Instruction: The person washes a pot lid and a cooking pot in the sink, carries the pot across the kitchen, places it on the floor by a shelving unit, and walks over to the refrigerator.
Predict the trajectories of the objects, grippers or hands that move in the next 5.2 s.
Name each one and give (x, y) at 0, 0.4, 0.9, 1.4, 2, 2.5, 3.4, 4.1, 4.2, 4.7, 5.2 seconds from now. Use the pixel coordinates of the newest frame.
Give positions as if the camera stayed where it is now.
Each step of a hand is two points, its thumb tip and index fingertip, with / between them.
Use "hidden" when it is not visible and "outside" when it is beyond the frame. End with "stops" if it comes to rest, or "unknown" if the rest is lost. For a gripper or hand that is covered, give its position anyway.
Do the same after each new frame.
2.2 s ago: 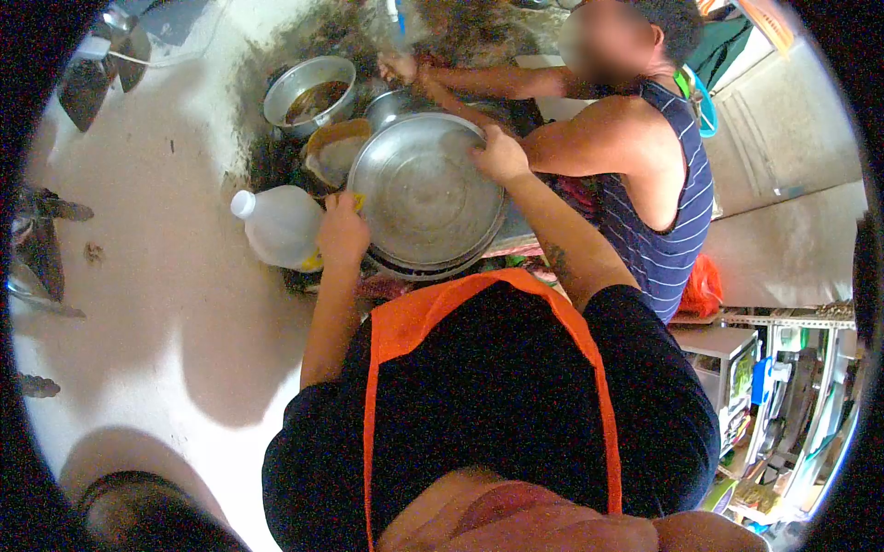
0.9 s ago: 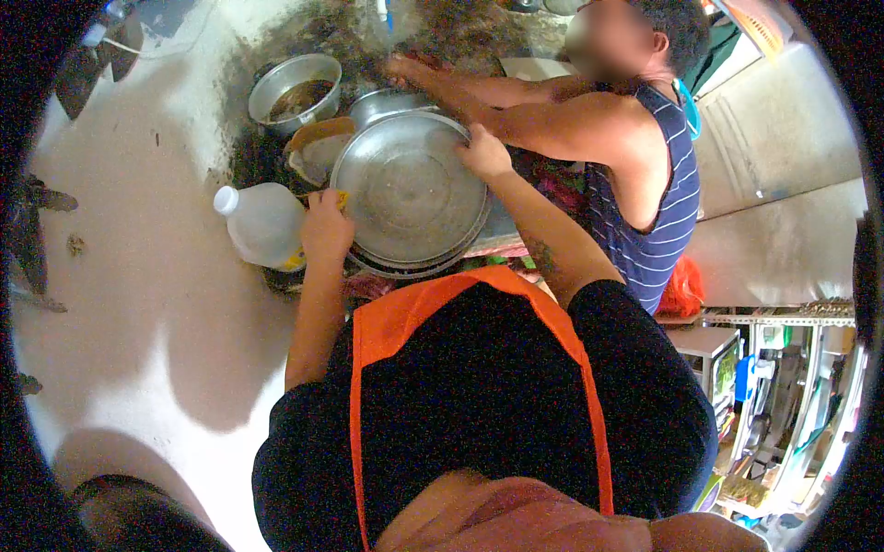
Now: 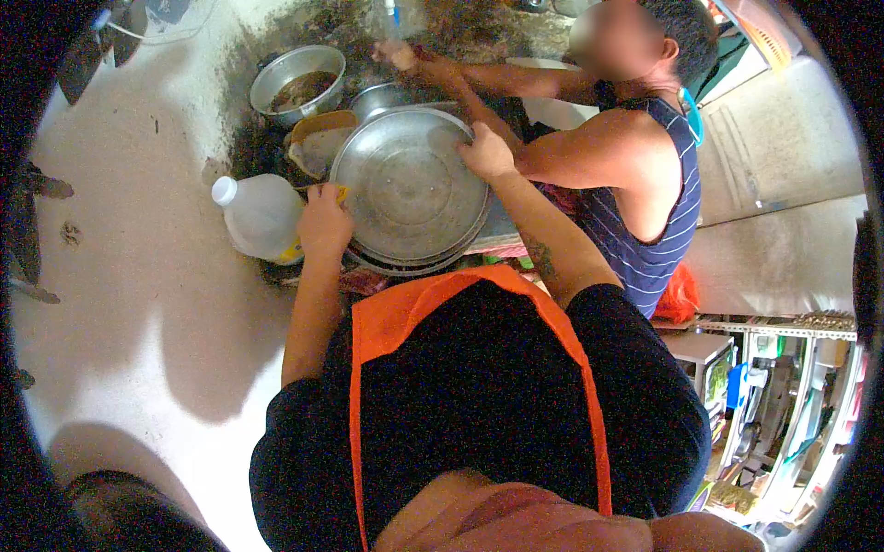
round aluminium pot lid: (410, 185) (415, 184) (417, 184) (409, 182) (409, 176) (400, 171) (386, 163) (392, 156) (393, 157) (392, 158) (401, 158)
yellow sponge: (341, 195) (345, 192) (347, 195) (340, 190) (341, 184) (334, 178) (323, 169) stops
left hand: (341, 205)/(333, 192) (343, 205)/(336, 193) (345, 206)/(338, 193) (339, 202)/(332, 190) (340, 197)/(333, 185) (331, 189)/(328, 176) (321, 181)/(314, 170) (330, 171)/(322, 161) (330, 172)/(322, 161) (330, 173)/(323, 163) (334, 180)/(324, 170)
right hand: (462, 147)/(474, 133) (465, 145)/(478, 132) (466, 147)/(481, 133) (456, 143)/(472, 133) (457, 139)/(471, 129) (447, 135)/(461, 123) (435, 128)/(447, 112) (435, 122)/(452, 114) (436, 123)/(452, 114) (437, 124)/(452, 115) (424, 99)/(437, 92)

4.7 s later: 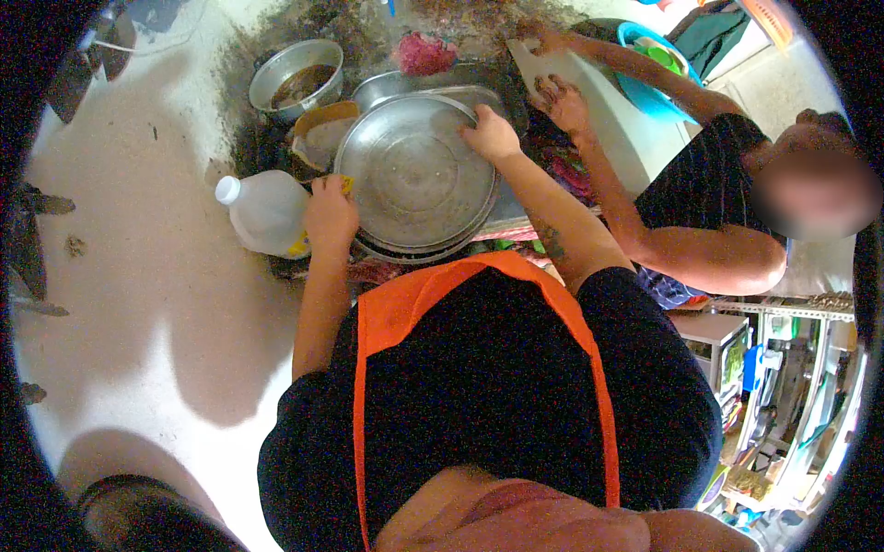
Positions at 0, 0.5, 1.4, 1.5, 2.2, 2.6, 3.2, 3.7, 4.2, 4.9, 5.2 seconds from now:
round aluminium pot lid: (416, 171) (426, 171) (415, 148) (423, 136) (434, 73) (412, 91) (407, 80) (433, 52) (418, 36) (390, 32) (377, 15)
metal cooking pot with dark interior: (416, 199) (416, 199) (415, 203) (421, 186) (439, 99) (420, 109) (420, 97) stops
yellow sponge: (345, 185) (347, 190) (351, 228) (361, 198) (361, 99) (345, 96) hidden hidden hidden hidden hidden
left hand: (347, 195)/(338, 183) (353, 203)/(341, 193) (372, 226)/(351, 229) (387, 191)/(363, 195) (373, 101)/(357, 101) (334, 91)/(331, 93) (321, 83)/(309, 77) (401, 16)/(383, 17) (379, 19)/(367, 21) (342, 23)/(349, 24) (317, 25)/(315, 24)
right hand: (462, 128)/(478, 116) (446, 100)/(458, 90) (449, 80)/(451, 96) (455, 72)/(451, 84) (475, 41)/(470, 52) (453, 60)/(459, 69) (383, 28)/(392, 21) (458, 34)/(468, 34) (460, 35)/(461, 40) (420, 76)/(400, 50) (391, 51)/(375, 35)

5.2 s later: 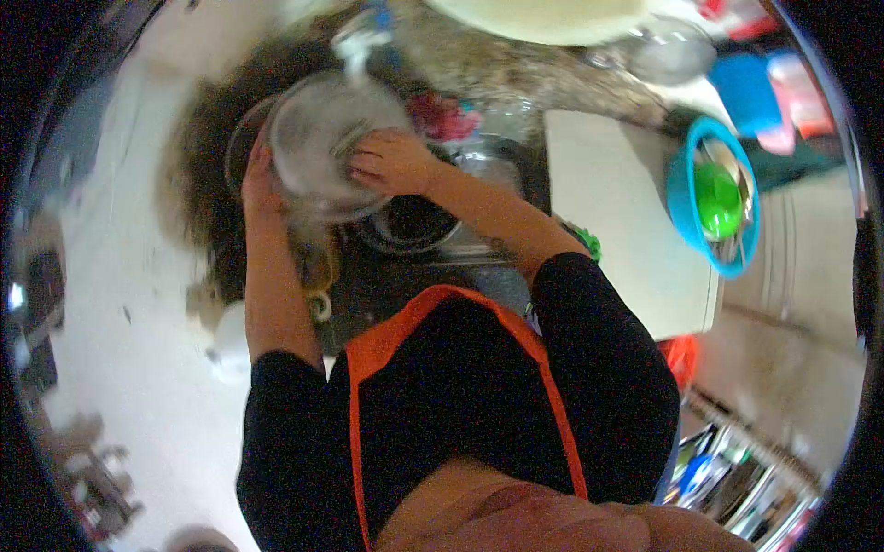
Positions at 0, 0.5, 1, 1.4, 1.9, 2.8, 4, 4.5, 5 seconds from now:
round aluminium pot lid: (338, 145) (441, 142) (627, 191) (729, 190) (731, 183) stops
metal cooking pot with dark interior: (410, 217) (410, 217) (410, 217) (410, 217) (406, 198) (394, 194) (395, 189) (398, 187) (395, 175)
left hand: (268, 145)/(274, 125) (372, 92)/(371, 87) (386, 95)/(388, 92) (368, 99)/(368, 89) (347, 222)/(345, 213) (375, 225)/(356, 216) (379, 168)/(367, 161) (369, 172)/(360, 164) (369, 165)/(359, 155)
right hand: (364, 181)/(346, 155) (480, 148)/(503, 142) (670, 237)/(656, 225) (753, 228)/(748, 217) (749, 201)/(752, 204) (401, 142)/(405, 154) (398, 196)/(403, 187) (404, 226)/(403, 214) (369, 210)/(374, 195)

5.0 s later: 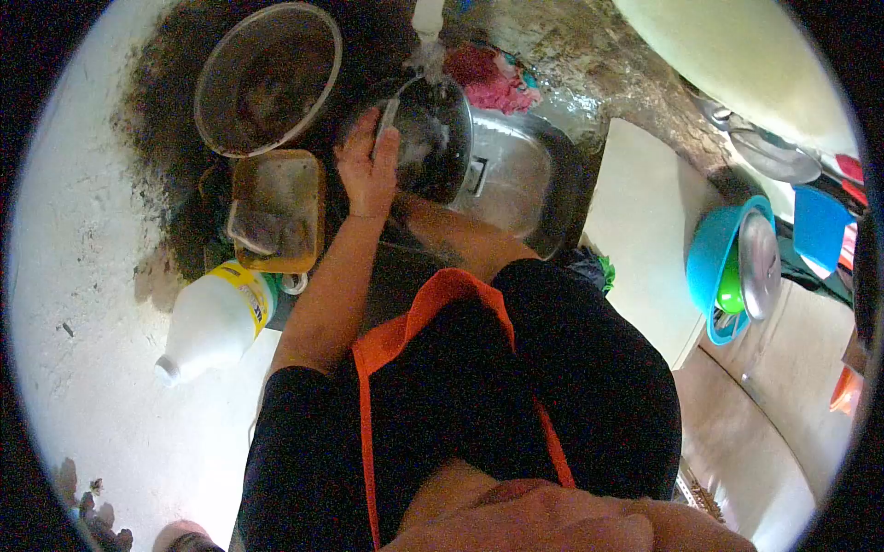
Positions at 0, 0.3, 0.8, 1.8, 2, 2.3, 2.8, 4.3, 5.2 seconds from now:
metal cooking pot with dark interior: (412, 141) (416, 149) (420, 161) (438, 172) (431, 186) (423, 184) (423, 184) (423, 184) (448, 159)
dark steel wool scourer: hidden hidden hidden hidden hidden hidden hidden (389, 88) (450, 119)
left hand: (388, 132)/(375, 113) (382, 127)/(372, 113) (487, 279)/(452, 285) (383, 112)/(370, 105) (421, 78)/(424, 71) (454, 49)/(466, 51) (274, 147)/(271, 143) (376, 99)/(368, 79) (381, 176)/(368, 165)
right hand: (368, 174)/(376, 153) (397, 235)/(397, 208) (442, 165)/(431, 165) (504, 203)/(511, 207) (440, 100)/(447, 102) (439, 20)/(429, 34) (435, 37)/(429, 45) (388, 104)/(380, 81) (435, 147)/(437, 128)

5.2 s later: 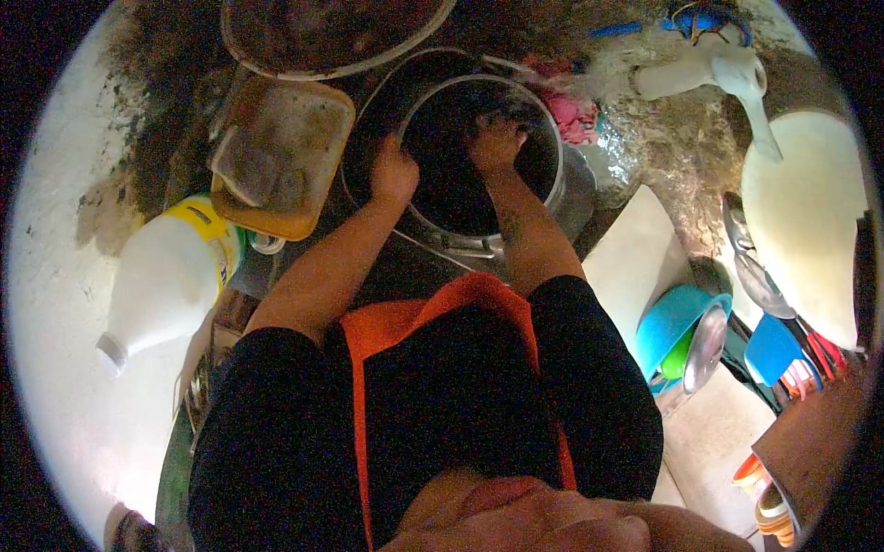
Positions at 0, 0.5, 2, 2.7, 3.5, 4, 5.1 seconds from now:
metal cooking pot with dark interior: (479, 157) (473, 160) (463, 190) (469, 160) (485, 179) (514, 178) (517, 181)
dark steel wool scourer: (496, 116) (491, 135) (526, 118) (450, 159) (474, 119) hidden (400, 105)
left hand: (405, 149)/(394, 130) (446, 172)/(456, 141) (170, 127)/(165, 106) (403, 126)/(396, 116) (425, 148)/(438, 116) (490, 130)/(490, 108) (463, 120)/(455, 97)
right hand: (468, 138)/(478, 118) (507, 117)/(490, 117) (550, 94)/(534, 67) (426, 159)/(438, 145) (447, 141)/(447, 130) (414, 137)/(405, 122) (393, 113)/(397, 97)

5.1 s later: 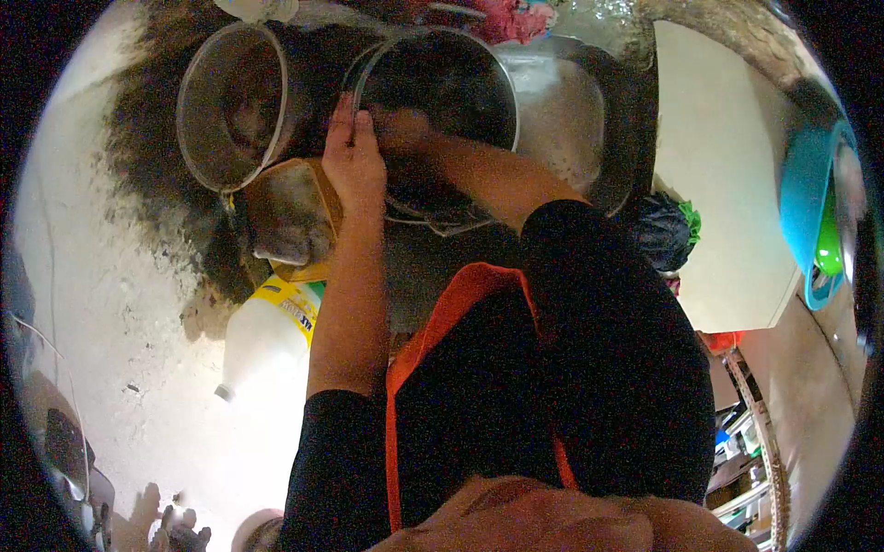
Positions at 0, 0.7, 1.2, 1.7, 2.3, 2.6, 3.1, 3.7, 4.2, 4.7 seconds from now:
metal cooking pot with dark interior: (435, 124) (443, 120) (448, 125) (457, 135) (466, 124) (471, 124) (459, 119) (451, 120) stops
dark steel wool scourer: (381, 117) (401, 79) (394, 75) (400, 101) (463, 140) (425, 127) (393, 144) (416, 80) (431, 101) (392, 124)
left hand: (361, 114)/(348, 101) (374, 106)/(361, 88) (377, 112)/(366, 95) (384, 115)/(378, 95) (405, 92)/(398, 73) (405, 93)/(397, 76) (382, 98)/(372, 83) (379, 107)/(371, 93) (376, 101)/(366, 84) (377, 97)/(369, 80)
right hand: (379, 128)/(375, 113) (383, 101)/(385, 95) (385, 111)/(384, 102) (387, 112)/(376, 115) (443, 112)/(434, 113) (401, 129)/(384, 124) (379, 145)/(373, 127) (406, 102)/(401, 82) (407, 119)/(405, 101) (371, 131)/(367, 112)

